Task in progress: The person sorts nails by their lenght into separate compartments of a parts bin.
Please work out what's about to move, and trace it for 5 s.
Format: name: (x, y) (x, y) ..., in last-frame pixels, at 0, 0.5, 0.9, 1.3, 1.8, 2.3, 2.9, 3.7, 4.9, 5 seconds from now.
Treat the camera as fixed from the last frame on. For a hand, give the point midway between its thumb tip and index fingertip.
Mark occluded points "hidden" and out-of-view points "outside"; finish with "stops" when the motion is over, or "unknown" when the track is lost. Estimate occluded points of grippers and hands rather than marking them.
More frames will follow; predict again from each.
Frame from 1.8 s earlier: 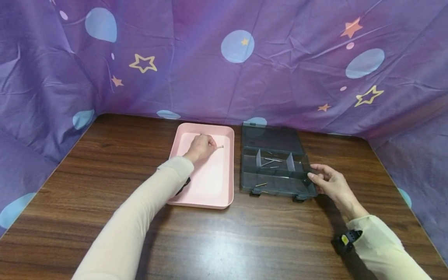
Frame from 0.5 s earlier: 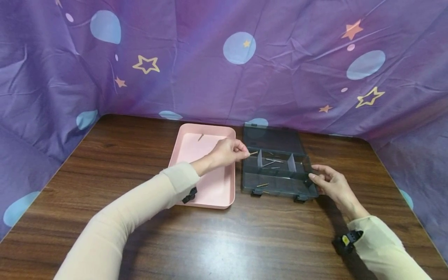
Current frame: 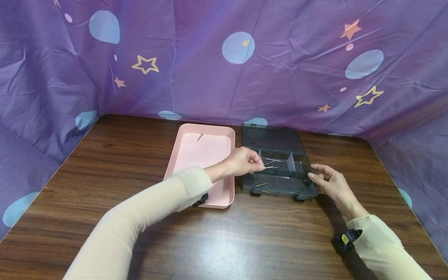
small brass nail: (269, 167) (276, 173) (283, 177) stops
left hand: (268, 167) (275, 172) (276, 173) (264, 163) (230, 132) (214, 130) (207, 133) (206, 136) stops

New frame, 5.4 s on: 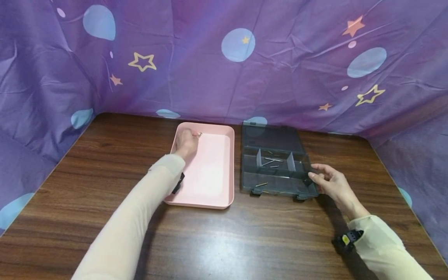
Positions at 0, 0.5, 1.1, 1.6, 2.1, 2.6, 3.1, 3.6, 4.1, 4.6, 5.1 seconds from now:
small brass nail: (199, 135) (206, 133) (240, 140) (267, 160) (276, 169) (275, 173) (274, 189) stops
left hand: (205, 136) (211, 134) (242, 142) (267, 160) (277, 169) (277, 171) (276, 171) (251, 154) (242, 148) (248, 134) (249, 129)
right hand: (315, 169) (314, 169) (315, 169) (315, 169) (315, 168) (314, 169) (314, 169) (316, 167) (318, 164) (318, 149) (310, 145)

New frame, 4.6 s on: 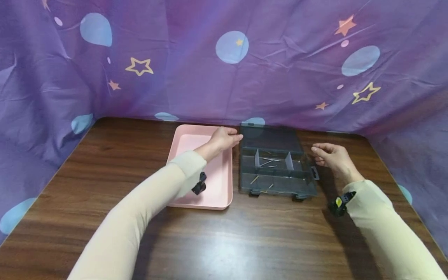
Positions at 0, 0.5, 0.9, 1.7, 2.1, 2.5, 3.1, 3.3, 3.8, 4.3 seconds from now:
dark translucent parts bin with hinged lid: (274, 165) (274, 165) (274, 164) (276, 162) (278, 160) (280, 161) (282, 170) (282, 174) (282, 177) (281, 177)
left hand: (245, 134) (248, 130) (250, 131) (248, 130) (252, 127) (254, 128) (254, 142) (254, 149) (250, 166) (253, 180)
right hand: (316, 148) (308, 144) (306, 145) (309, 144) (312, 143) (318, 143) (327, 153) (331, 160) (328, 175) (322, 185)

